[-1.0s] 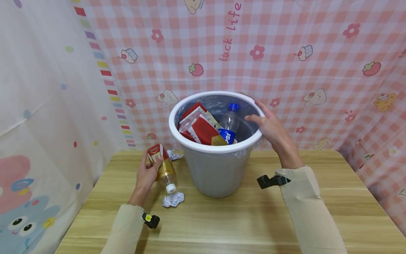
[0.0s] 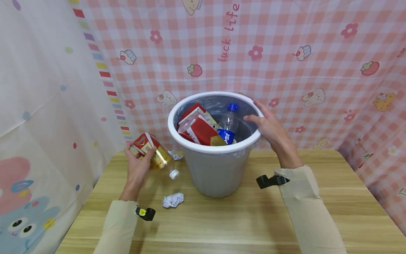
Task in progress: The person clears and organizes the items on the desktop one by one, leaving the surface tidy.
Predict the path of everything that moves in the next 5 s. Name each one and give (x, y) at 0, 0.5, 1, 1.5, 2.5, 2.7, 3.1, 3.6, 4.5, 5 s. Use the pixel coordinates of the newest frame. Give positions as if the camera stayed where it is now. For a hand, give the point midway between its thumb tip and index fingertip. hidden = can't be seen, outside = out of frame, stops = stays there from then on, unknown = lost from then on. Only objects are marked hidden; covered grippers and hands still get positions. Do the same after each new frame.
plastic bottle with red and gold label: (154, 153) (141, 140) (130, 127) (123, 111) (160, 96) (166, 95) (177, 96) (182, 98) (189, 99) (193, 100)
left hand: (145, 143) (131, 130) (117, 122) (108, 114) (143, 98) (150, 96) (162, 94) (173, 92) (180, 93) (180, 93)

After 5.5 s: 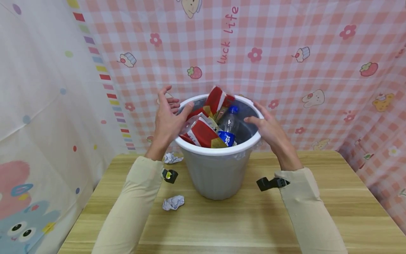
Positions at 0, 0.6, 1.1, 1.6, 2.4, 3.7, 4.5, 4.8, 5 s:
left hand: (182, 97) (181, 99) (173, 103) (161, 117) (163, 147) (169, 182) (174, 190) stops

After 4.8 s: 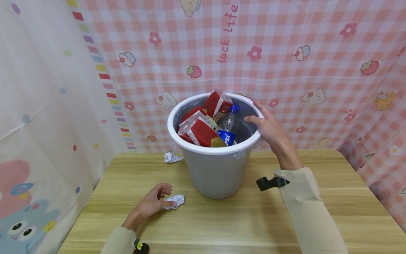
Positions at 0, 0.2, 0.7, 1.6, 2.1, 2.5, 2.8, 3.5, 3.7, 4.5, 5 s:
crumpled white paper ball: (174, 201) (174, 201) (172, 198) (165, 180) (162, 173) (154, 163) (151, 159) (143, 140) (145, 133) (153, 118) (169, 108)
left hand: (175, 192) (174, 192) (173, 191) (167, 175) (163, 168) (154, 158) (151, 155) (145, 136) (146, 130) (155, 116) (169, 107)

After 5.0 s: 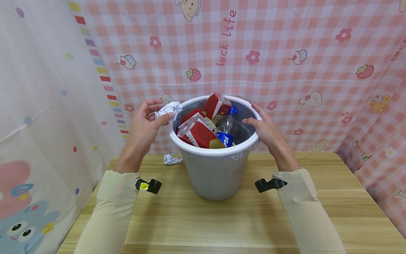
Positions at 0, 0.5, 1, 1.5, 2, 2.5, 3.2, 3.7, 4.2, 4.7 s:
crumpled white paper ball: (169, 110) (184, 104) (196, 103) (196, 107) (199, 112) hidden hidden hidden hidden hidden
left hand: (169, 109) (182, 103) (191, 100) (191, 103) (192, 103) (192, 103) (185, 101) (171, 104) (161, 119) (163, 135)

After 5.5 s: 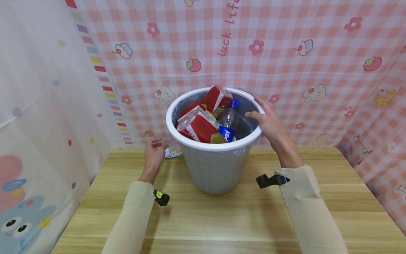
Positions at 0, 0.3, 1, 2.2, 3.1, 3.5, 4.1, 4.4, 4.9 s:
crumpled white paper ball: (172, 153) (172, 153) (170, 153) (171, 158) (171, 161) (170, 161) (168, 162) (165, 158) (153, 141)
left hand: (165, 142) (167, 147) (169, 149) (170, 155) (168, 157) (167, 158) (166, 158) (161, 154) (149, 138)

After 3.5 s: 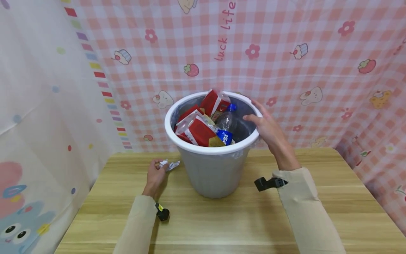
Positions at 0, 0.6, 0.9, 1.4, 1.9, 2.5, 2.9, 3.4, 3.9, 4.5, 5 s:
crumpled white paper ball: (169, 164) (168, 165) (164, 161) (152, 144) (148, 131) (146, 112) (156, 101) (177, 95) (191, 95) (196, 98) (207, 119)
left hand: (167, 161) (165, 162) (161, 157) (149, 142) (145, 128) (143, 110) (152, 99) (172, 94) (185, 93) (190, 96) (192, 96)

